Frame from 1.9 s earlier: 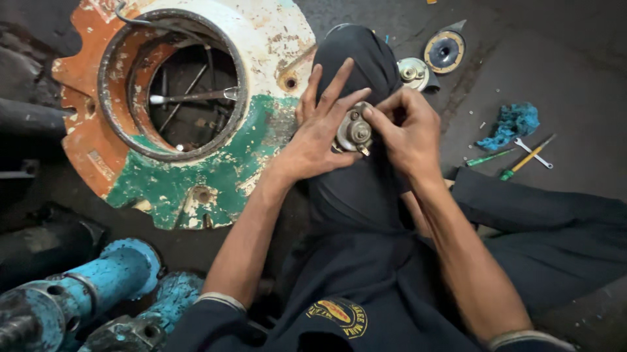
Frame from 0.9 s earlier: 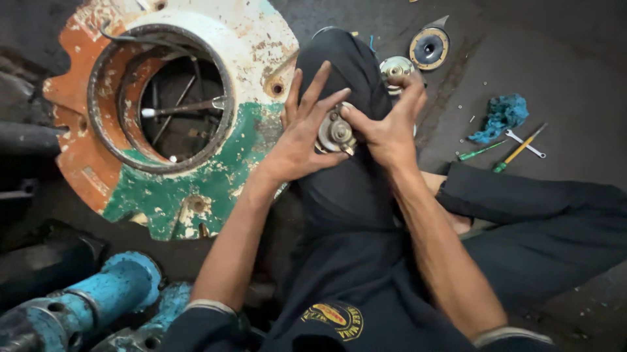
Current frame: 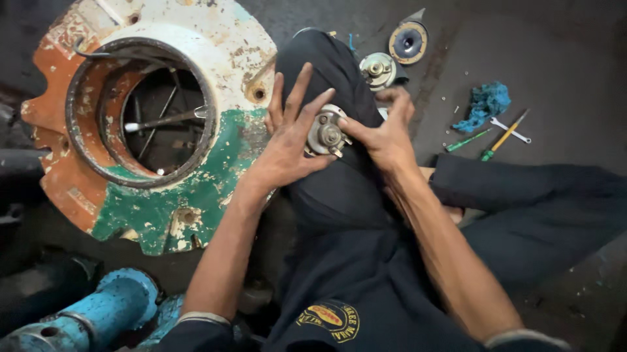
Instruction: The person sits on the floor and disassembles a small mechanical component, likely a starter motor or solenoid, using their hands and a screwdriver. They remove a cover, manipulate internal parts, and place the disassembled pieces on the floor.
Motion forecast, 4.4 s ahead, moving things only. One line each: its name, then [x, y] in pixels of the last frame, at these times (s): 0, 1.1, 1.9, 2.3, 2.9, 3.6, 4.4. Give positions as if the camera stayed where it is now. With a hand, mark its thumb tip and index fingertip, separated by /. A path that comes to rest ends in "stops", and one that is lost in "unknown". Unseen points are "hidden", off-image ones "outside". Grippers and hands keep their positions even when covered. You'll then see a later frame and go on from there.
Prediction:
small dark piece of sandpaper: hidden hidden hidden hidden [364, 129] [385, 133] [352, 118]
right hand: [337, 117]/[380, 90] [336, 117]/[380, 83] [336, 121]/[380, 91] [350, 135]/[377, 109] [365, 143]/[381, 124] [392, 130]/[389, 130] [361, 128]/[362, 112]

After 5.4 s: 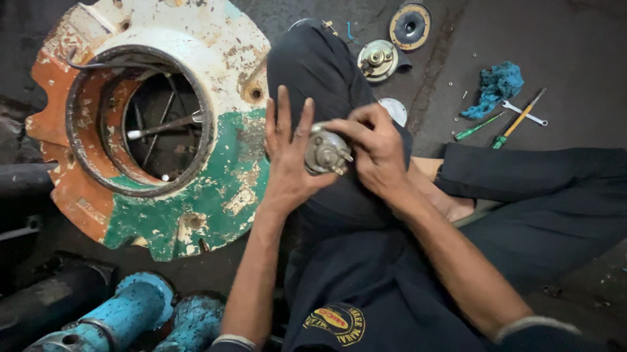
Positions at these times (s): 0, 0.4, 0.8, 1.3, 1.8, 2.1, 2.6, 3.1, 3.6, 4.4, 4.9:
round metal horn housing: [326, 152] [327, 151] [326, 153] [332, 152] [333, 154] [329, 154] [315, 159] [314, 158] [310, 161] [408, 183] [379, 162]
small dark piece of sandpaper: [320, 126] [322, 128] [328, 129] [343, 138] [367, 140] [350, 148] [346, 149] [342, 150] [339, 151] [435, 161] [431, 151]
left hand: [340, 168]/[311, 104] [337, 174]/[310, 103] [335, 174]/[311, 100] [339, 173]/[331, 117] [316, 172]/[326, 118] [317, 172]/[333, 117] [308, 174]/[324, 125] [307, 170]/[324, 129] [305, 183]/[316, 131] [362, 156]/[394, 136] [372, 128]/[397, 124]
right hand: [356, 141]/[336, 123] [355, 143]/[337, 126] [358, 144]/[341, 126] [366, 155]/[353, 140] [383, 155]/[377, 142] [365, 156]/[363, 143] [351, 155]/[341, 138] [341, 169]/[326, 156] [353, 159]/[346, 144] [449, 167]/[441, 154] [442, 154]/[436, 144]

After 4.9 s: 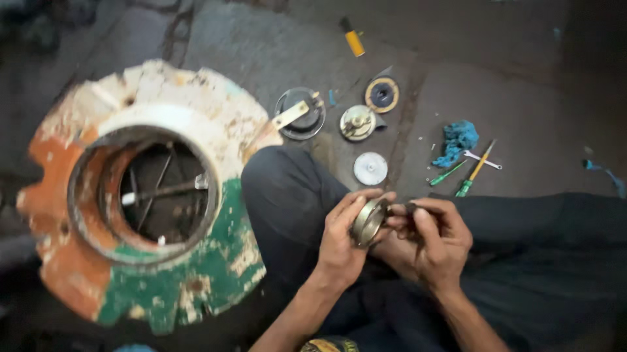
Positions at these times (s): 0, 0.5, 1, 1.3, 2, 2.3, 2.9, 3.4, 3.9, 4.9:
round metal horn housing: [368, 222] [345, 209] [352, 193] [314, 203] [287, 198] [294, 195] [287, 196] [282, 195] [289, 194] [292, 194]
small dark piece of sandpaper: [410, 208] [394, 196] [375, 193] [346, 191] [303, 179] [309, 185] [321, 197] [299, 174] [305, 178] [312, 194]
left hand: [358, 194]/[379, 188] [315, 192]/[342, 185] [318, 175]/[336, 163] [289, 207]/[289, 174] [260, 200]/[270, 171] [267, 198]/[285, 171] [257, 203]/[273, 173] [255, 199]/[274, 172] [261, 196]/[279, 173] [269, 194]/[285, 171]
right hand: [420, 210]/[414, 202] [396, 205]/[393, 197] [385, 193]/[380, 187] [354, 193]/[348, 190] [308, 185]/[316, 183] [314, 187]/[318, 188] [326, 194]/[330, 194] [308, 183]/[318, 190] [311, 181]/[321, 187] [314, 189]/[327, 192]

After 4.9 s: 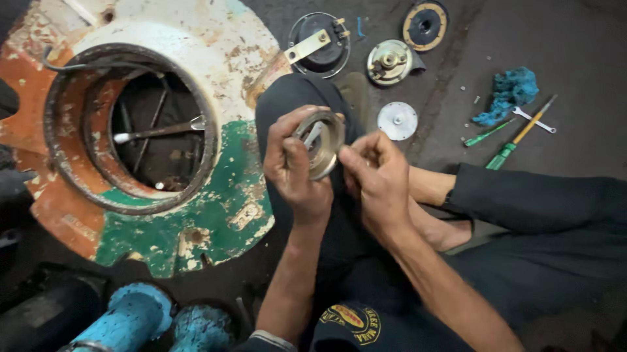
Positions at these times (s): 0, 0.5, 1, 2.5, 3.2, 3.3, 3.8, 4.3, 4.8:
round metal horn housing: [317, 145] [317, 143] [320, 143] [344, 163] [377, 177] [381, 175] [385, 177] [385, 179] [385, 172]
small dark piece of sandpaper: [340, 149] [340, 148] [338, 153] [322, 198] [396, 157] [388, 154] [391, 148] hidden hidden
left hand: [289, 141]/[311, 114] [292, 142]/[313, 116] [300, 147]/[317, 111] [303, 133]/[336, 103] [333, 137]/[393, 144] [336, 137]/[396, 143] [366, 141]/[394, 144] [373, 145]/[393, 148] [372, 150]/[395, 153]
right hand: [343, 142]/[358, 147] [353, 150]/[372, 153] [353, 163]/[353, 147] [346, 216]/[339, 200] [408, 171]/[414, 156] [400, 169]/[405, 153] [401, 161]/[405, 146] [397, 174]/[391, 155] [394, 188]/[382, 162]

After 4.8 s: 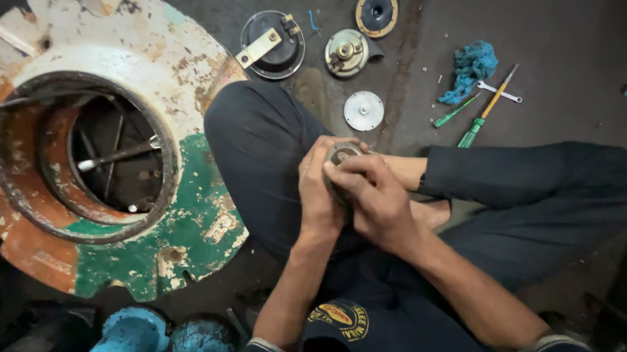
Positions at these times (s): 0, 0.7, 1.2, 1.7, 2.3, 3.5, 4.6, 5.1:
round metal horn housing: [344, 166] [344, 172] [345, 166] [348, 170] [343, 169] [344, 156] [341, 151] [349, 154]
left hand: [329, 146]/[351, 146] [329, 142]/[351, 146] [330, 147]/[352, 150] [330, 136]/[346, 150] [329, 145]/[351, 149] [319, 131]/[352, 132] stops
right hand: [354, 181]/[334, 158] [350, 178]/[338, 153] [356, 183]/[337, 164] [358, 161]/[349, 142] [351, 183]/[334, 166] [348, 203]/[327, 175] [332, 238]/[329, 171] [340, 237]/[335, 174]

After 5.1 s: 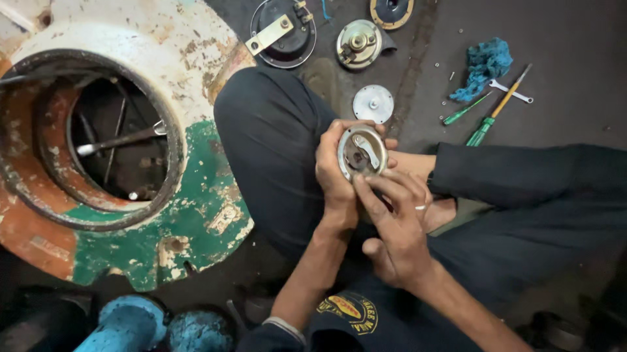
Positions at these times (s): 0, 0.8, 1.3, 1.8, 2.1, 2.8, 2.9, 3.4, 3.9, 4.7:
right hand: [356, 238]/[351, 173] [380, 202]/[381, 180] [388, 197]/[390, 179] [392, 198]/[388, 180] [391, 194]/[389, 177] stops

